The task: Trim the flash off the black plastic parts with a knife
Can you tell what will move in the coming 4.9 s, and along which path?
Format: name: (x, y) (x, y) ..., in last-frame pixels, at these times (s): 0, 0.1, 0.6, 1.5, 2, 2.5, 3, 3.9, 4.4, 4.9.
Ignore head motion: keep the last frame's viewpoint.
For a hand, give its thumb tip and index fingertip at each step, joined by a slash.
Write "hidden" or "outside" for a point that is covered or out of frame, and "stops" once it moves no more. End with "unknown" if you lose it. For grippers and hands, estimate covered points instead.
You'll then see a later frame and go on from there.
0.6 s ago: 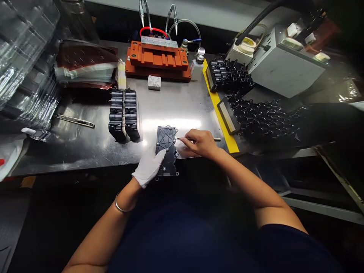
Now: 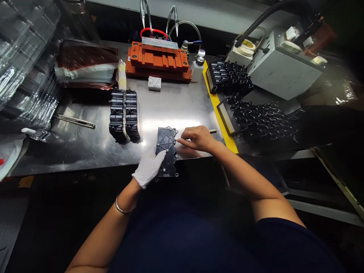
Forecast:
black plastic housing: (167, 152) (166, 151) (166, 151) (167, 151) (176, 173) (157, 173) (158, 177) (168, 184) (176, 176) (172, 176)
slim metal trimming knife: (196, 136) (197, 134) (197, 140) (196, 151) (202, 158) (196, 169) (189, 166) (191, 173) (213, 175) (207, 176)
left hand: (166, 148)/(167, 143) (166, 149)/(167, 144) (166, 148)/(166, 143) (166, 148)/(168, 145) (161, 178)/(161, 166) (160, 184)/(158, 185) (159, 188)/(153, 171) (163, 198)/(162, 176) (151, 196)/(149, 171) (156, 189)/(149, 175)
right hand: (177, 139)/(184, 141) (177, 138)/(184, 140) (180, 139)/(184, 143) (179, 145)/(183, 150) (191, 170)/(186, 160) (181, 183)/(179, 165) (189, 167)/(183, 171) (180, 199)/(178, 176) (205, 185)/(194, 170) (200, 186)/(191, 169)

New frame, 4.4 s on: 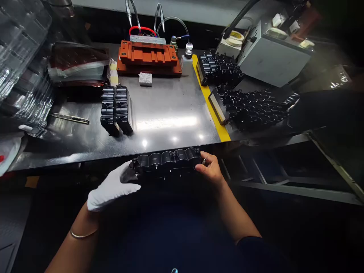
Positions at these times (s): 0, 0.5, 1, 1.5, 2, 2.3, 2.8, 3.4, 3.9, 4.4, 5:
black plastic housing: (168, 162) (165, 164) (167, 165) (162, 165) (164, 166) (162, 168) (159, 169) (156, 160) (150, 176) (159, 187) (161, 189)
slim metal trimming knife: (205, 162) (200, 163) (200, 163) (200, 163) (195, 164) (191, 169) (186, 171) (180, 174) (187, 168) (175, 170) (176, 172)
left hand: (143, 181)/(142, 161) (149, 176)/(143, 165) (153, 175)/(148, 162) (146, 168)/(144, 159) (153, 172)/(148, 162) (154, 172)/(147, 162) (158, 173)/(149, 164) (145, 157)/(145, 147) (144, 159)/(142, 172) (154, 170)/(150, 182) (161, 169)/(149, 185)
right hand: (194, 166)/(186, 156) (190, 169)/(183, 157) (190, 168)/(187, 155) (187, 165)/(184, 154) (185, 168)/(183, 158) (182, 173)/(179, 164) (178, 177)/(176, 168) (167, 181)/(168, 172) (186, 168)/(180, 172) (172, 170)/(174, 179) (169, 175)/(166, 176)

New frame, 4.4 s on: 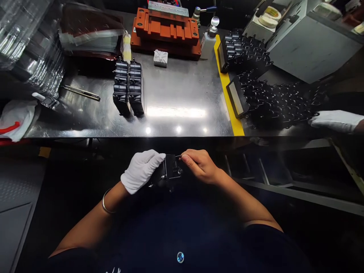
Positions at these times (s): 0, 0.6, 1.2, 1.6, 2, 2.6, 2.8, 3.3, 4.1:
slim metal trimming knife: (185, 157) (187, 159) (185, 159) (185, 161) (184, 164) (185, 161) (185, 161) (194, 173) (187, 161)
right hand: (183, 156)/(183, 166) (179, 161)/(175, 161) (183, 157)/(184, 169) (181, 159)/(187, 171) (181, 163)/(190, 173) (183, 162)/(186, 172) (184, 161)/(187, 172) (193, 180)/(192, 184) (174, 176)/(188, 167)

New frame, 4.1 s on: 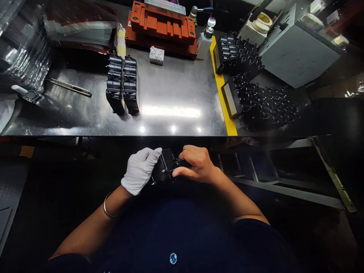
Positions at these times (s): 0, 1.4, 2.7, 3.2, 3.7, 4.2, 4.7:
black plastic housing: (164, 167) (160, 163) (165, 163) (164, 158) (167, 101) (133, 78) (133, 78)
black plastic housing: (232, 98) (232, 98) (232, 98) (232, 98) (232, 98) (232, 98) (226, 103)
slim metal trimming knife: (183, 160) (178, 155) (183, 160) (192, 156) (181, 107) (198, 86) (242, 115)
black plastic housing: (131, 86) (131, 86) (131, 86) (131, 86) (124, 83) (115, 81) (115, 81)
left hand: (161, 149)/(149, 164) (157, 142)/(156, 157) (156, 147)/(153, 159) (158, 139)/(155, 152) unknown
right hand: (170, 175)/(184, 166) (176, 156)/(178, 166) (174, 183)/(187, 169) (170, 169)/(185, 166) (168, 110)/(172, 95) (189, 85)/(195, 76) (231, 111)/(235, 109)

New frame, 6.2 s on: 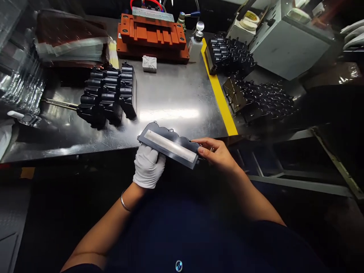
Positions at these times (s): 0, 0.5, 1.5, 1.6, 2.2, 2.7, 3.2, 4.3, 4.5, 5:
black plastic housing: (169, 146) (170, 148) (170, 154) (170, 152) (170, 153) (170, 152) stops
slim metal trimming knife: (209, 149) (208, 154) (200, 131) (202, 128) (202, 133) (203, 134) (202, 140) (201, 134) (202, 136) (202, 143)
right hand: (195, 150)/(189, 144) (203, 145)/(193, 145) (181, 126)/(186, 132) (180, 126)/(186, 131) (183, 128)/(187, 134) (183, 128)/(187, 133) (182, 141)/(187, 144) (180, 139)/(187, 141) (181, 138)/(186, 141) (184, 139)/(186, 143)

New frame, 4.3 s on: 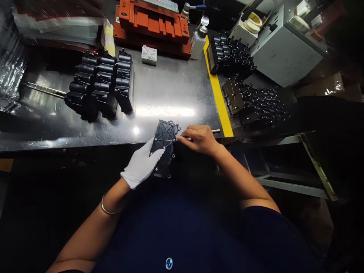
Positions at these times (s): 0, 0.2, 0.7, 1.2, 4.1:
black plastic housing: (164, 149) (164, 148) (164, 148) (165, 148) (133, 145)
slim metal trimming knife: (199, 133) (200, 135) (199, 142) (198, 149) (195, 152)
left hand: (164, 148)/(163, 138) (164, 148)/(164, 139) (164, 148)/(164, 139) (164, 147)/(164, 139) (153, 154)/(146, 140)
right hand: (178, 137)/(184, 139) (178, 136)/(183, 139) (181, 138)/(183, 142) (181, 140)/(181, 146) (173, 153)/(175, 135)

